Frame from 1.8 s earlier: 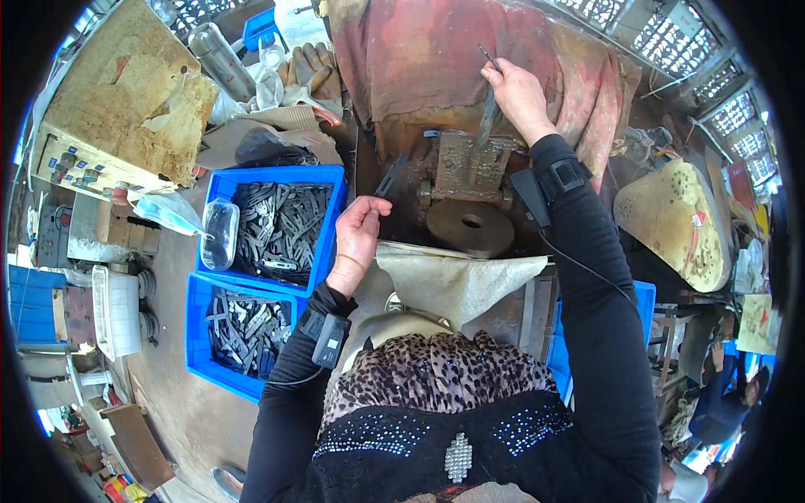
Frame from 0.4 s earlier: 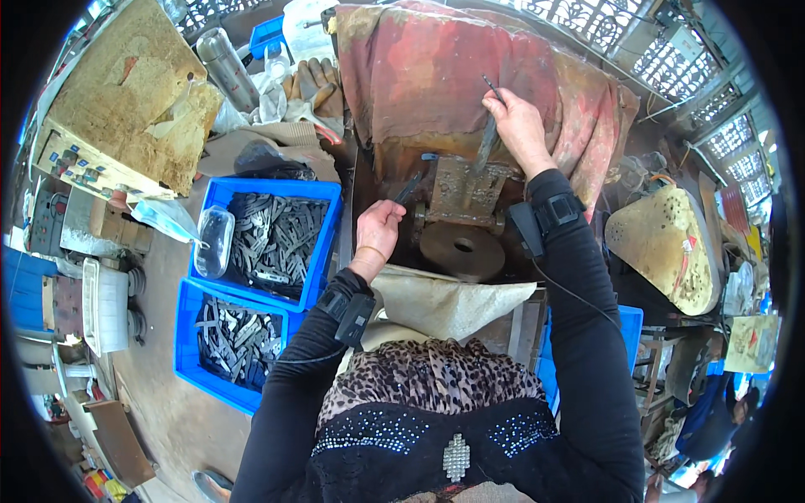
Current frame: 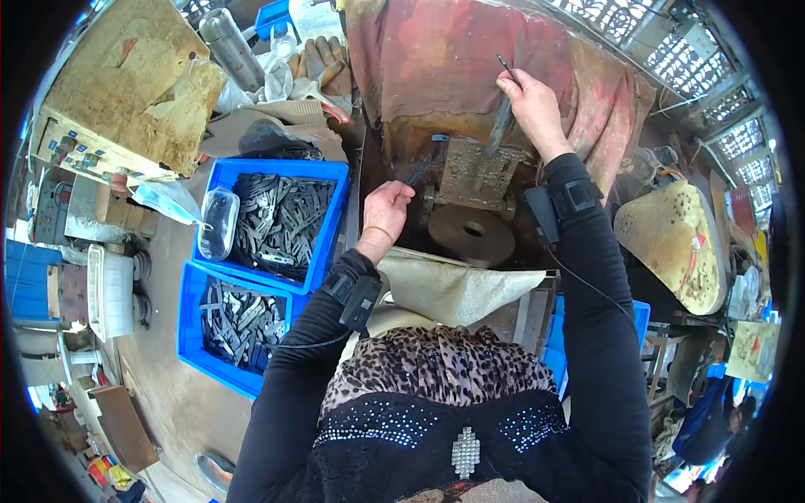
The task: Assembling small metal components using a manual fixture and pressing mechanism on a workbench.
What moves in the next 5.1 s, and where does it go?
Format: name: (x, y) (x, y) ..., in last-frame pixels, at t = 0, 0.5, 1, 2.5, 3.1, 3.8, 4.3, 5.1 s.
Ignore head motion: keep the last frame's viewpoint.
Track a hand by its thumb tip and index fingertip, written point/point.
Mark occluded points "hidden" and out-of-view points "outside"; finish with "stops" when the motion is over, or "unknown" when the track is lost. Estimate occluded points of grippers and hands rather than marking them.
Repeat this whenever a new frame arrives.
hinged metal fixture plate with lever handle: (482, 165) (485, 166) (487, 165) (497, 237) (505, 253) (505, 253) (505, 253) (507, 243)
dark flat metal strip with shiny slotted tip: (509, 72) (508, 72) (509, 73) (476, 321) (524, 219) (504, 304) (514, 299) (475, 329)
dark flat slotted metal strip: (416, 174) (414, 174) (415, 174) hidden hidden (439, 185) (449, 184) (463, 205)
left hand: (398, 196)/(408, 195) (397, 197)/(407, 195) (399, 198)/(408, 197) (422, 203)/(420, 205) (487, 230)/(473, 229) (414, 200)/(428, 184) (417, 189)/(435, 183) (432, 200)/(453, 198)
right hand: (501, 82)/(507, 79) (500, 80)/(504, 81) (500, 82)/(505, 80) (480, 328)/(477, 314) (514, 212)/(510, 201) (491, 307)/(492, 284) (507, 313)/(501, 288) (476, 336)/(473, 312)

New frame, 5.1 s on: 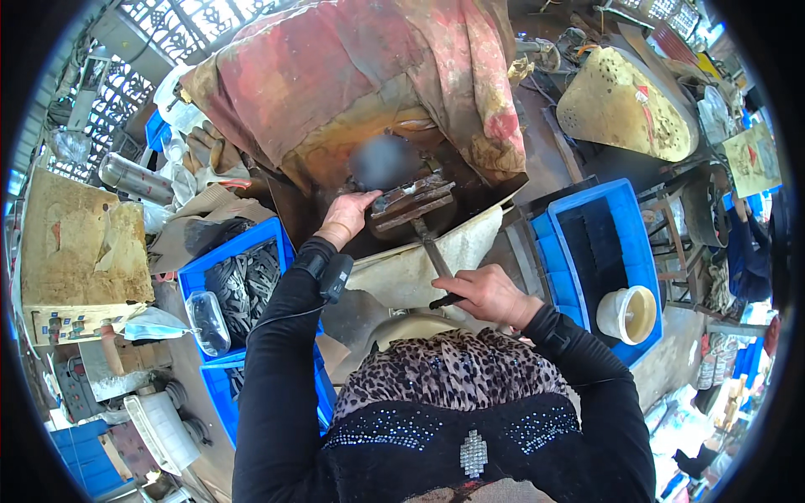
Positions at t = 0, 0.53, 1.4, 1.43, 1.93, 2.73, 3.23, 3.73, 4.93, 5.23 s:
hinged metal fixture plate with lever handle: (415, 211) (373, 179) (388, 149) (390, 149) (359, 162) (359, 162) (359, 162) (359, 162) (359, 162) (359, 154)
dark flat metal strip with shiny slotted tip: (449, 299) (403, 149) (378, 65) (380, 63) (344, 211) (356, 203) (388, 135) (292, 108) (396, 48) (361, 60)
left hand: (362, 206)/(379, 193) (335, 187)/(337, 174) (357, 179)/(361, 170) (356, 180)/(361, 170) (341, 163)/(339, 153) (345, 165)/(348, 159) (388, 205)/(391, 191) (228, 189)/(226, 175) (62, 317)/(53, 294) (321, 226)/(322, 216)
right hand: (456, 304)/(437, 285) (396, 162)/(395, 144) (367, 77)/(373, 74) (364, 78)/(371, 74) (339, 229)/(343, 214) (353, 224)/(360, 210) (381, 151)/(390, 151) (276, 150)/(283, 149) (379, 61)/(383, 60) (347, 68)/(362, 57)

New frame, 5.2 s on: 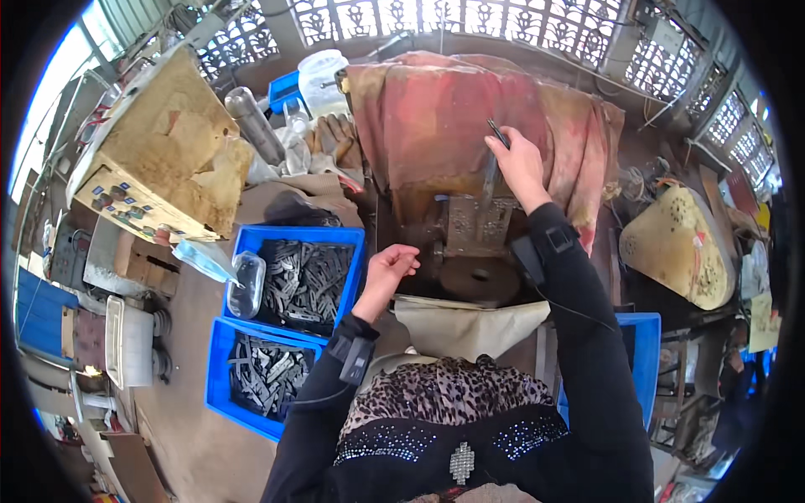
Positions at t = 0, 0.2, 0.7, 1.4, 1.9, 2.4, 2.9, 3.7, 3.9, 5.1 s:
hinged metal fixture plate with lever handle: (481, 216) (483, 219) (476, 218) (482, 226) (493, 267) (495, 263) (481, 222) (482, 215) (484, 216) (493, 266)
dark flat metal strip with shiny slotted tip: (501, 136) (492, 139) (491, 134) (502, 150) (497, 337) (498, 329) (494, 143) (484, 137) (485, 138) (496, 343)
left hand: (410, 257)/(414, 249) (426, 262)/(430, 257) (426, 264)/(427, 260) (424, 266)/(426, 262) (432, 254)/(439, 230) (426, 259)/(432, 236) (424, 263)/(426, 246) (426, 268)/(429, 253) (426, 269)/(429, 254) (440, 252)/(442, 244)
right hand: (488, 138)/(501, 133) (484, 145)/(494, 139) (483, 142)/(492, 138) (494, 160)/(501, 159) (497, 343)/(498, 326) (498, 337)/(496, 317) (485, 149)/(495, 147) (479, 143)/(489, 144) (480, 144)/(489, 145) (498, 348)/(496, 331)

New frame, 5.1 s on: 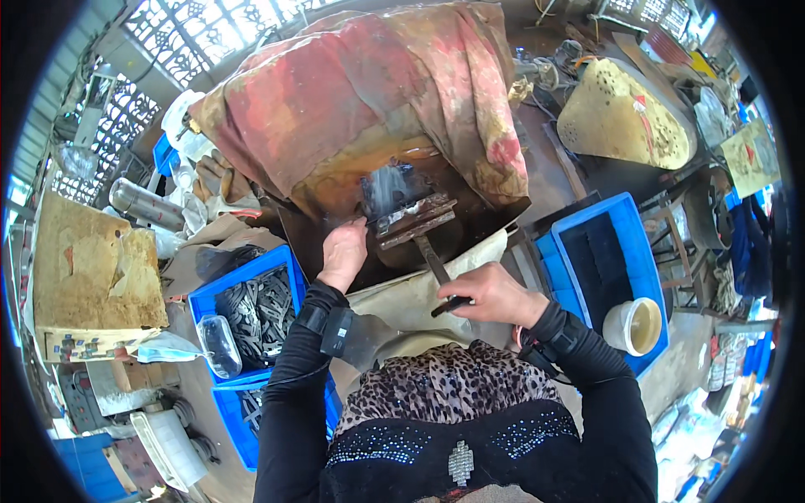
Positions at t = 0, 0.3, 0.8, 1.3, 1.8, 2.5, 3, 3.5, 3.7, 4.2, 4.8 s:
hinged metal fixture plate with lever handle: (416, 225) (422, 233) (410, 241) stops
dark flat metal strip with shiny slotted tip: (452, 304) (453, 321) (457, 199) (424, 214) (458, 216) (482, 219) (472, 212) (474, 215) (475, 211) (410, 223) (462, 303)
dark flat slotted metal strip: hidden hidden hidden hidden hidden hidden hidden hidden hidden (349, 267) (380, 209)
left hand: (365, 231)/(364, 222) (369, 237)/(367, 241) (368, 238)/(365, 243) (335, 260)/(338, 264) (285, 313)/(282, 311) (255, 355)/(254, 352) (289, 407)/(287, 402) (287, 402)/(285, 400) (269, 407)/(267, 408) (328, 278)/(320, 277) (363, 224)/(368, 217)
right hand: (457, 308)/(446, 293) (462, 326)/(452, 313) (444, 198)/(438, 207) (410, 193)/(401, 201) (478, 187)/(441, 218) (481, 216)/(465, 220) (472, 211)/(459, 212) (473, 216)/(462, 216) (474, 213)/(464, 213) (410, 242)/(402, 238) (458, 316)/(449, 291)

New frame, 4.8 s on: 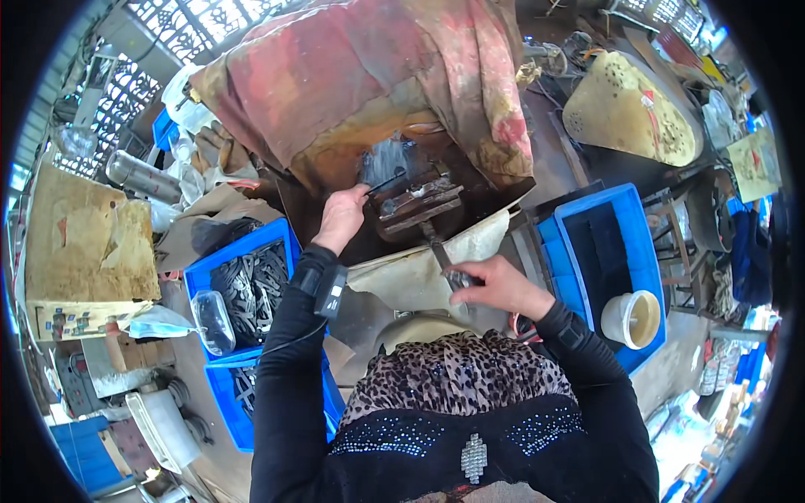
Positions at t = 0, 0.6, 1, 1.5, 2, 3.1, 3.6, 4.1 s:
hinged metal fixture plate with lever handle: (423, 213) (426, 211) (424, 211) (396, 169) (391, 155) stops
dark flat metal strip with shiny slotted tip: (463, 280) (458, 297) (456, 303) (395, 107) (368, 66) (434, 189) (378, 228) (390, 159)
dark flat slotted metal strip: (382, 184) (398, 194) (403, 197) hidden hidden hidden hidden hidden
left hand: (364, 198)/(370, 191) (372, 206)/(383, 198) (367, 209)/(377, 202) (344, 226)/(345, 217) (344, 226)/(346, 219) (349, 214)/(348, 210) (336, 173)/(340, 165) (382, 183)/(385, 171)
right hand: (457, 294)/(450, 268) (457, 306)/(448, 291) (464, 304)/(449, 290) (383, 126)/(386, 112) (356, 79)/(363, 75) (438, 200)/(441, 187) (381, 236)/(383, 224) (378, 179)/(386, 173)

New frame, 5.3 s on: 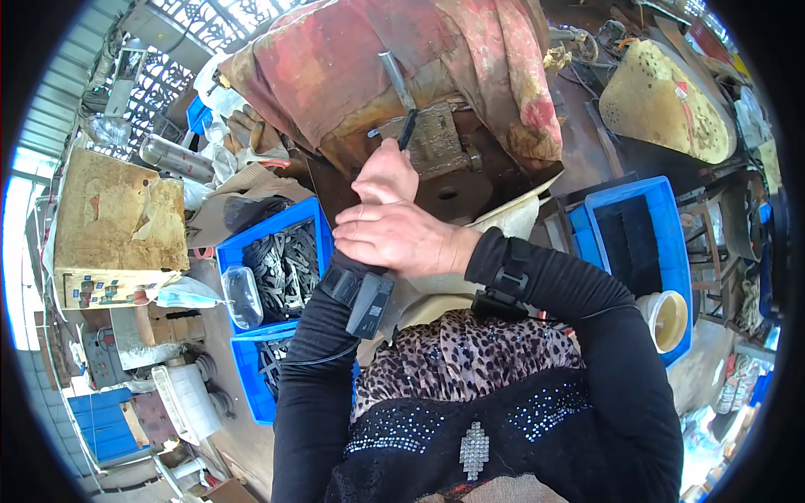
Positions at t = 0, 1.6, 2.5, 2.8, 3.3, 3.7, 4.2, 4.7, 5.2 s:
hinged metal fixture plate with lever handle: (425, 136) (425, 136) hidden hidden (404, 154) (405, 151) (398, 152) (415, 140) (418, 151)
dark flat metal strip with shiny slotted tip: (407, 131) (386, 187) (382, 183) (381, 182) (368, 186) (365, 185) (357, 189) (368, 180) (366, 181)
left hand: (407, 155)/(395, 159) (385, 203)/(379, 200) unknown
right hand: (375, 255)/(352, 245) (418, 76)/(425, 67) (365, 78)/(370, 75) (370, 71)/(376, 68) (371, 74)/(376, 71) (373, 72)/(378, 71) (371, 70)/(375, 71) (382, 63)/(390, 64) (410, 117)/(419, 111)

